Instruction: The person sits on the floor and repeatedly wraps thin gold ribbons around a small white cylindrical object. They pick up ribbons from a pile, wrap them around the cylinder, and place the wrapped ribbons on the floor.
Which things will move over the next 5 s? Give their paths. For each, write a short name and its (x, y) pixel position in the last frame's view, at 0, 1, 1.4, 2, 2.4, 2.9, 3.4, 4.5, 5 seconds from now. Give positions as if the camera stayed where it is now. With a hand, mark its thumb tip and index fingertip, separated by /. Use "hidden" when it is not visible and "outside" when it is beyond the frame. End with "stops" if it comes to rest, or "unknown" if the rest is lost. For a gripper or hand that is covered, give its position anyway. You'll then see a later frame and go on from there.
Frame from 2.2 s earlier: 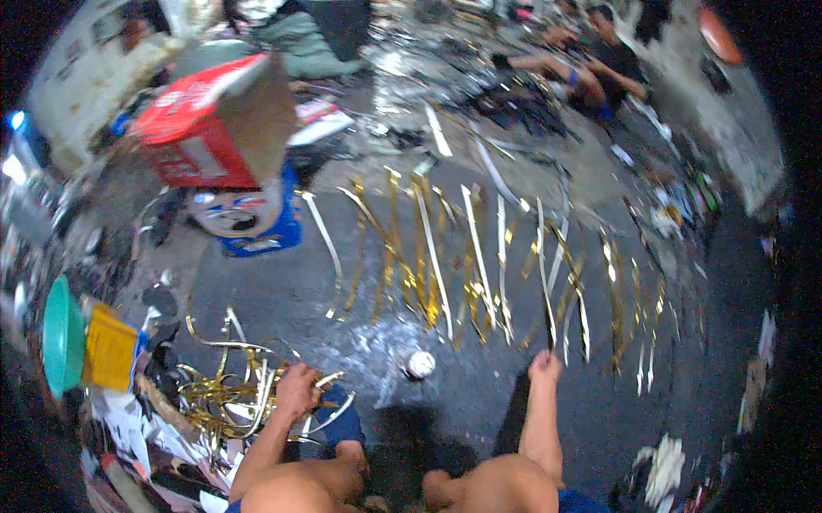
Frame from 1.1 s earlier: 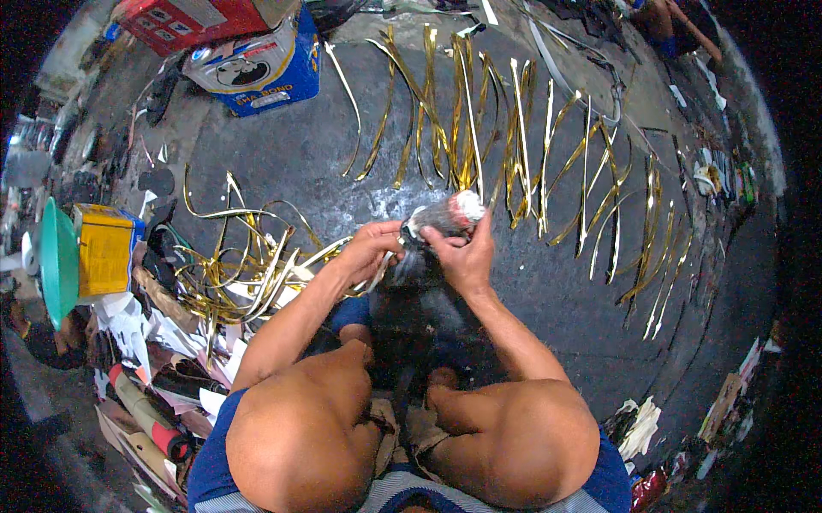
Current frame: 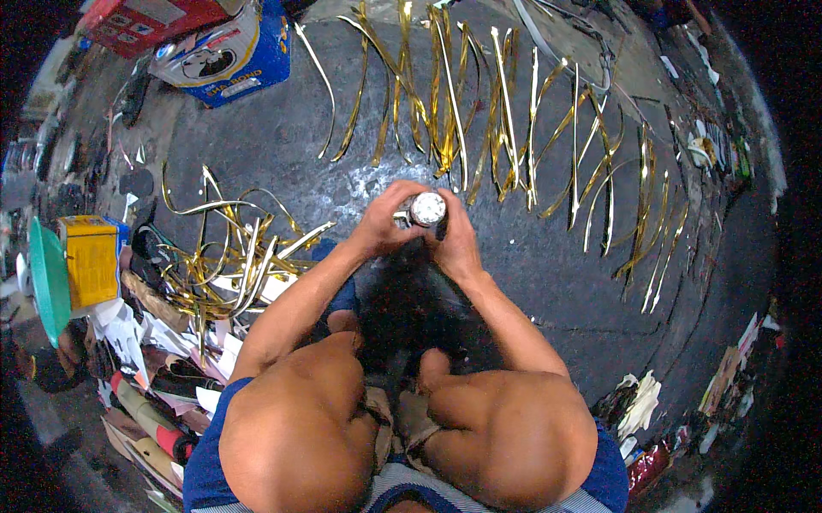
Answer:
small white-ended glue bottle: (426, 210) (423, 206) (418, 210) (418, 210) (451, 190) (431, 205) (472, 197) (426, 207) (428, 206)
thin gold ribbon: (315, 235) (552, 170) (648, 54) (556, 142) stops
thin gold ribbon: hidden hidden hidden (295, 245) (356, 216) (367, 243) (364, 222) (459, 207) (560, 150)
left hand: (420, 225)/(423, 189) (421, 218)/(429, 192) (361, 224)/(356, 195) (298, 247)/(294, 238) (362, 219)/(366, 209) (374, 240)/(394, 220) (395, 215)/(395, 214) (421, 218)/(426, 194) (422, 216)/(427, 191)
right hand: (429, 222)/(444, 195) (698, 148)/(690, 133) (714, 110)/(709, 107) (487, 234)/(496, 224) (435, 207)/(454, 185) (416, 216)/(448, 196) (452, 206)/(485, 190) (510, 199)/(523, 189) (717, 137)/(711, 107)

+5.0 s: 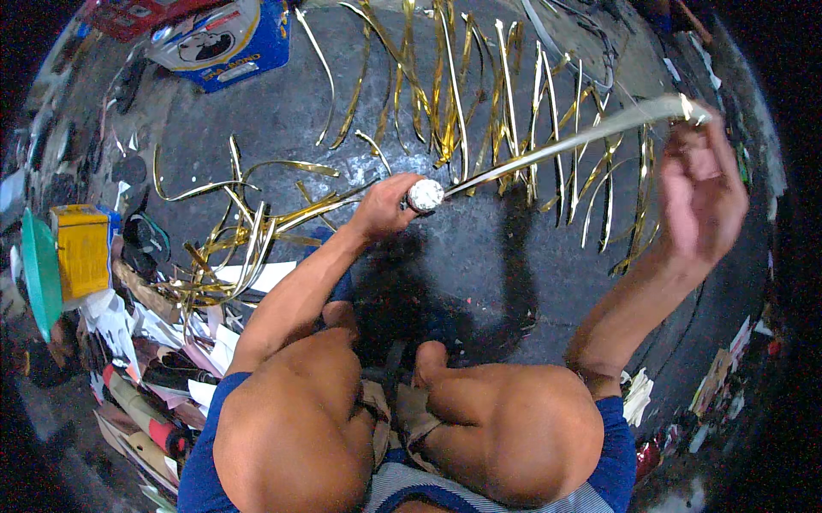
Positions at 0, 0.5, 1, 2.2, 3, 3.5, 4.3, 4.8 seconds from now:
small white-ended glue bottle: (425, 196) (411, 197) (411, 197) (471, 194) (422, 198) (429, 199) stops
thin gold ribbon: (565, 144) (640, 63) (573, 153) hidden hidden hidden hidden hidden
thin gold ribbon: hidden hidden (190, 230) (376, 252) (339, 224) (347, 224) (630, 58) (643, 218)
left hand: (420, 206)/(426, 181) (389, 180)/(385, 166) (143, 201)/(134, 191) (377, 261)/(407, 228) (422, 217)/(426, 179) (427, 212)/(428, 184) (402, 216)/(405, 173) (360, 223)/(357, 213)
right hand: (721, 139)/(717, 110) (700, 140)/(698, 134) (546, 219)/(546, 215) (464, 200)/(491, 188) (422, 217)/(441, 184) (455, 192)/(466, 187) unknown

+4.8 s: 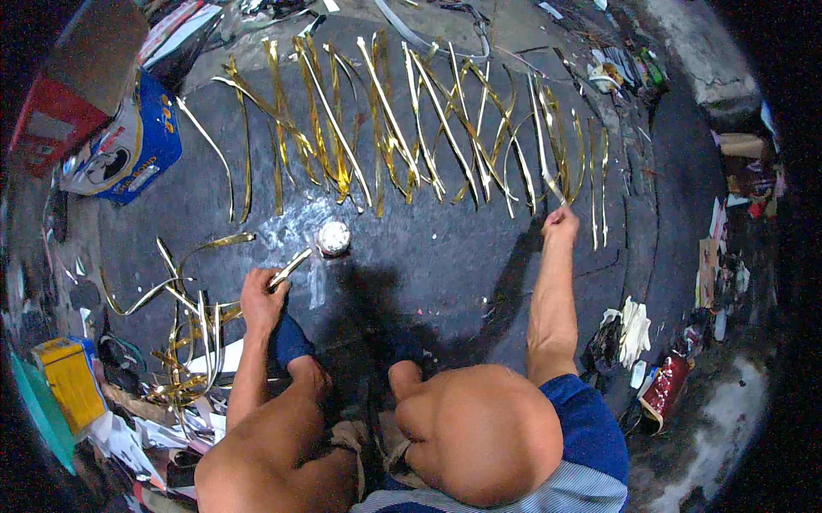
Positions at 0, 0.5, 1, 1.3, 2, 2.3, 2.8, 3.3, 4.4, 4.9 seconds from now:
small white-ended glue bottle: (333, 239) (322, 240) (315, 224) (377, 214) (319, 240) (325, 240) (320, 239) (314, 244) (331, 222) (333, 231)
thin gold ribbon: (545, 160) (503, 143) stops
thin gold ribbon: (276, 278) (252, 284) (255, 296) (247, 296) (240, 299) (261, 285) (408, 190) (592, 25) (510, 153) (510, 153)
thin gold ribbon: hidden hidden hidden hidden hidden hidden hidden hidden (280, 260) (273, 290)
left hand: (278, 284)/(272, 276) (270, 274)/(271, 263) (284, 280)/(295, 253) (294, 271)/(301, 260) (324, 259)/(313, 224) (326, 256)/(319, 226) (323, 253)/(315, 226) (305, 269)/(292, 232) (283, 267)/(289, 251) (277, 289)/(292, 267)
right hand: (561, 203)/(561, 206) (332, 260)/(332, 208) (306, 236)/(326, 209) (365, 224)/(387, 206) (332, 255)/(335, 226) (342, 234)/(345, 224) (521, 141)/(530, 118) (642, 62)/(646, 59) (329, 234)/(339, 208) (328, 242)/(344, 221)

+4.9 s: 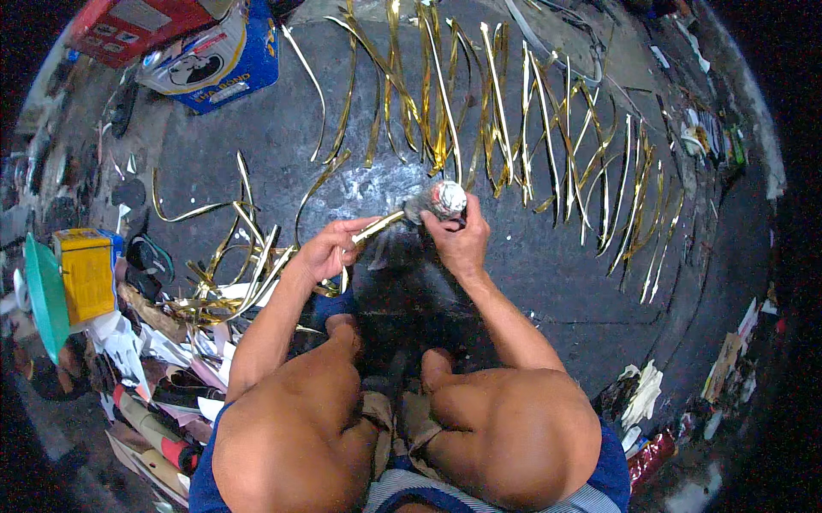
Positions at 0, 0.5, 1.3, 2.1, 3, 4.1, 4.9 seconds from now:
small white-ended glue bottle: (435, 203) (431, 204) (419, 215) (411, 216) (411, 216) (478, 200) (414, 211)
thin gold ribbon: (353, 240) (350, 220) (334, 243) (626, 4) (507, 130) hidden hidden
thin gold ribbon: hidden hidden hidden hidden (152, 216) (336, 242) (328, 226)
left hand: (358, 240)/(378, 223) (380, 215)/(383, 214) (417, 224)/(424, 200) (400, 209)/(406, 185) (173, 221)/(179, 219) (378, 234)/(382, 230) (413, 227)/(417, 194)
right hand: (426, 212)/(448, 197) (423, 216)/(444, 194) (442, 203)/(451, 192) (723, 76)/(709, 54) (504, 211)/(507, 199) (465, 206)/(492, 194) (425, 220)/(437, 197)

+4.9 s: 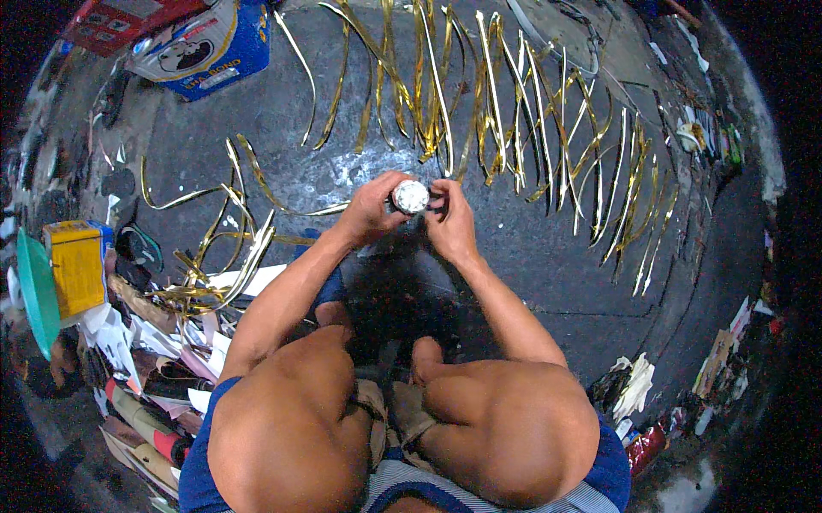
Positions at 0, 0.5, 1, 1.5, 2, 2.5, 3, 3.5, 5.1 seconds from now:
small white-ended glue bottle: (410, 198) (417, 197) (425, 193) (419, 198) (419, 198) (419, 195) (406, 181) (470, 181) (429, 192)
thin gold ribbon: (321, 210) (362, 207) (507, 174) outside (435, 65) (414, 86) stops
thin gold ribbon: (173, 203) (173, 203) (173, 203) (173, 203) (183, 223) (307, 205) (313, 239) (316, 218) (537, 136)
left hand: (408, 213)/(413, 180) (411, 209)/(419, 183) (416, 209)/(421, 185) (237, 184)/(234, 149) (215, 197)/(210, 190) (342, 200)/(343, 186) (367, 222)/(378, 201) (379, 209)/(377, 208) (417, 209)/(423, 178)
right hand: (421, 207)/(433, 184) (471, 184)/(483, 175) (692, 177)/(681, 142) unknown

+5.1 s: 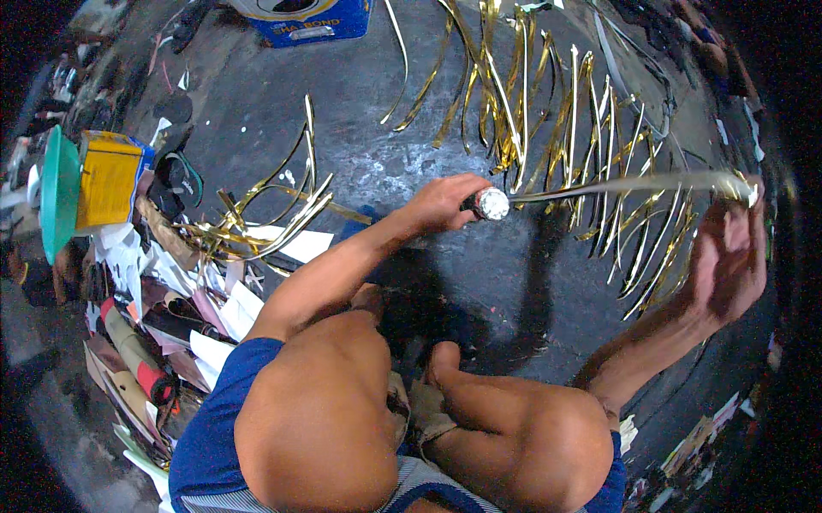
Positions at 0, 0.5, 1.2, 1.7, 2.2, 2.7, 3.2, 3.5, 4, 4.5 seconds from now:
small white-ended glue bottle: (489, 204) (481, 205) (472, 202) (488, 192) (530, 204) (477, 201) (480, 205) (472, 202) (480, 206) (481, 206)
thin gold ribbon: (616, 185) (683, 36) hidden hidden hidden hidden hidden hidden hidden hidden
thin gold ribbon: (298, 221) (290, 225) (192, 157) (398, 228) (390, 204) (357, 223) (387, 201) (591, 222) (570, 153) (556, 122)
left hand: (476, 216)/(490, 189) (339, 215)/(350, 200) (192, 142)/(191, 133) (422, 217)/(437, 205) (436, 204)/(442, 199) (468, 215)/(482, 180) (471, 213)/(483, 189) (462, 212)/(476, 188) (469, 217)/(486, 188) (372, 153)/(367, 135)
right hand: (754, 215)/(752, 180) (751, 123)/(748, 114) (464, 215)/(488, 189) (474, 200)/(508, 182) (516, 207)/(549, 197) (470, 220)/(497, 190) (509, 203)/(521, 196) (694, 261)/(712, 238) unknown

